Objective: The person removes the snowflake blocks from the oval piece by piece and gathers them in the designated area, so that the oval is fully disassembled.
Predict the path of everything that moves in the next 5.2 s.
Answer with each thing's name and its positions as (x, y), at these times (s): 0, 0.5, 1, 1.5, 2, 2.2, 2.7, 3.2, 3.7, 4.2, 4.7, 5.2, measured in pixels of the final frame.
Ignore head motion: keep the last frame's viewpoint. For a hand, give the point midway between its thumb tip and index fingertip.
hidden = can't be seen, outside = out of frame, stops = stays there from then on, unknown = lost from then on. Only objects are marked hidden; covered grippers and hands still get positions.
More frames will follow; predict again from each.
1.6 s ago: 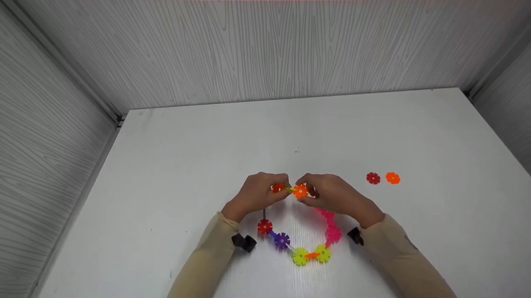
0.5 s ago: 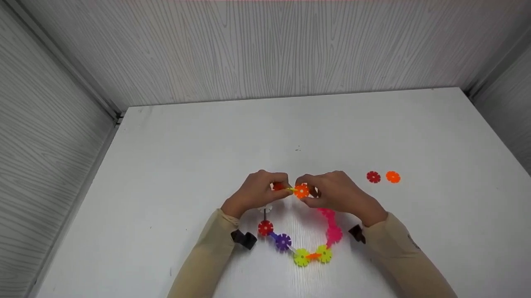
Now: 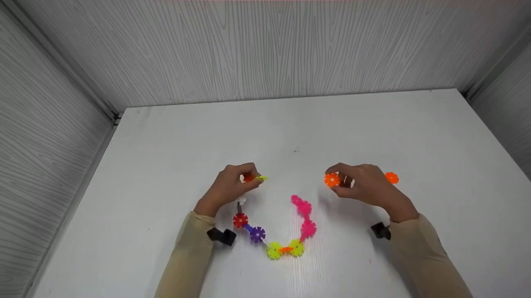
multicolored snowflake block chain: (291, 255) (283, 252) (276, 250) (282, 253) (285, 253) (284, 251) (271, 252) (271, 253) (273, 255) (279, 258) stops
orange snowflake block: (332, 180) (333, 175) (349, 172) (354, 175) (354, 176) stops
yellow snowflake block: (280, 185) (270, 180) (271, 183) (272, 184) (275, 184) (276, 183) (281, 188) (282, 189) (286, 187) (292, 190) (292, 190) (295, 193)
orange snowflake block: (268, 183) (260, 179) (260, 182) (263, 184) (265, 184) (266, 183) (270, 184) (272, 184) (275, 183) (280, 186) stops
right hand: (324, 179) (328, 173) (345, 167) (351, 169) (354, 170) (354, 172) (352, 174) (345, 169) (313, 178) (299, 187) (295, 191) (294, 193)

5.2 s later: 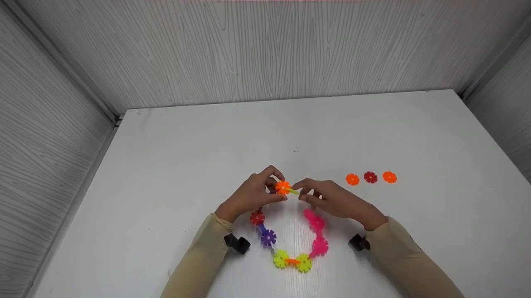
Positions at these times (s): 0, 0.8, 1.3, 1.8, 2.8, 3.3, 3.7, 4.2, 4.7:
multicolored snowflake block chain: (281, 259) (283, 262) (285, 264) (284, 266) (285, 265) (288, 268) (277, 258) (265, 246) (262, 245)
yellow snowflake block: (295, 192) (297, 195) (297, 196) (300, 199) (302, 197) (304, 197) (322, 188) (345, 164) (353, 158)
orange snowflake block: (283, 188) (285, 192) (286, 192) (288, 195) (290, 193) (291, 194) (277, 185) (261, 175) (266, 176)
left hand: (282, 186) (288, 190) stops
right hand: (294, 192) (291, 196) (293, 196) (294, 199) (296, 197) (298, 198) (323, 183) (340, 161) (346, 154)

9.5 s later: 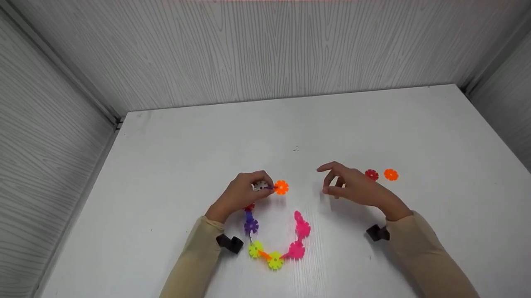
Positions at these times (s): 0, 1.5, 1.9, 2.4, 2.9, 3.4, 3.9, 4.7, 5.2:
multicolored snowflake block chain: (256, 250) (264, 260) (265, 262) (260, 262) (259, 260) (258, 258) (259, 258) (244, 243) (246, 244)
orange snowflake block: (281, 188) (296, 197) (300, 200) (301, 205) (302, 205) (301, 204) (302, 203) (331, 177) (337, 172)
left hand: (271, 186) (284, 195) (288, 196) (288, 200) (288, 198) (288, 197) (288, 197) (258, 179) (261, 183)
right hand: (317, 178) (295, 197) (295, 199) (297, 204) (299, 203) (298, 202) (296, 202) (325, 175) (329, 169)

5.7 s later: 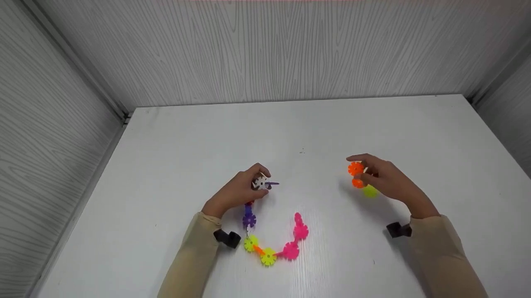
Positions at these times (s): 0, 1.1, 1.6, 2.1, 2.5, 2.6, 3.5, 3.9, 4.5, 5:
multicolored snowflake block chain: (251, 243) (255, 247) (250, 243) (251, 243) (252, 245) (252, 246) (253, 248) (254, 247) (256, 248) (260, 252)
orange snowflake block: (356, 169) (376, 171) (384, 183) (391, 189) stops
left hand: (266, 181) (269, 184) (270, 183) (269, 183) (270, 185) (270, 185) (271, 185) (271, 186) (278, 189) (283, 191)
right hand: (349, 165) (373, 165) (383, 177) (385, 184) (388, 186) (388, 187) (375, 169) (353, 171) (327, 184) (311, 192)

